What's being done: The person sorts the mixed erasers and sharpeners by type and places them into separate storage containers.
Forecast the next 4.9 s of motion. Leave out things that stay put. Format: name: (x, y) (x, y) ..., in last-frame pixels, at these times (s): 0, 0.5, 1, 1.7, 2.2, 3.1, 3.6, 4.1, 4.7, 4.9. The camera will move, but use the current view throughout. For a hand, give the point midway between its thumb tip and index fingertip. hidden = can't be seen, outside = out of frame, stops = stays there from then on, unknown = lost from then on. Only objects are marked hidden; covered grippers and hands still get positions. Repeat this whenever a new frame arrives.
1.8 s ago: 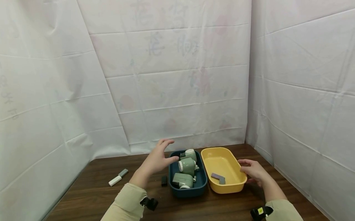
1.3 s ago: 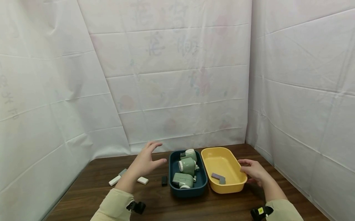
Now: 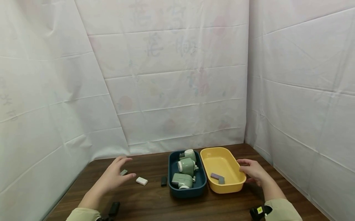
black eraser: (114, 208) (114, 208) (114, 208) (114, 208) (114, 207) (114, 206) (115, 201) (120, 192) (128, 182) (131, 177)
left hand: (129, 167) (122, 177) (116, 188) (110, 200) (110, 207) (109, 208) (110, 202) (116, 193) (124, 183) (128, 178)

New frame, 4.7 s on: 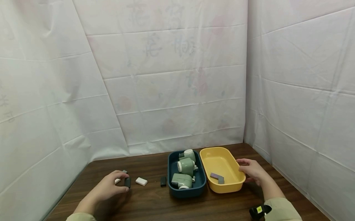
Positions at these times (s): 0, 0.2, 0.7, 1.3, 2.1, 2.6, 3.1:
black eraser: (128, 182) (131, 178) (139, 171) (147, 165) (159, 160) (169, 158) (181, 157)
left hand: (124, 184) (127, 179) (135, 171) (143, 166) (154, 161) (165, 159) (176, 158)

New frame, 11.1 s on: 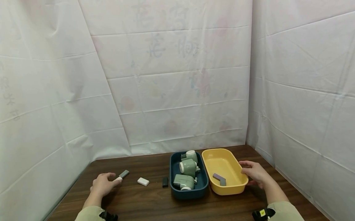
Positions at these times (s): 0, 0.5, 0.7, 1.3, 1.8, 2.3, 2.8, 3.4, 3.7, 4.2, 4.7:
white eraser: (118, 180) (117, 180) (117, 181) (117, 181) (118, 179) (120, 174) (129, 168) (140, 163) (146, 161) (154, 157) (164, 156)
left hand: (113, 178) (112, 182) (111, 183) (111, 183) (112, 181) (115, 176) (122, 170) (134, 165) (140, 163) (149, 159) (160, 157)

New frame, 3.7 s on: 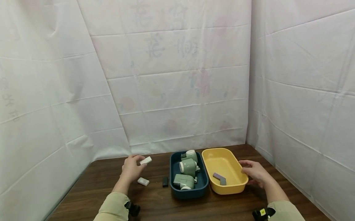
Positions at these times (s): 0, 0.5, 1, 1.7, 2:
white eraser: (145, 161) (154, 157) (164, 156) (177, 156) (184, 155)
left hand: (140, 163) (149, 159) (160, 157) (173, 157) (179, 156)

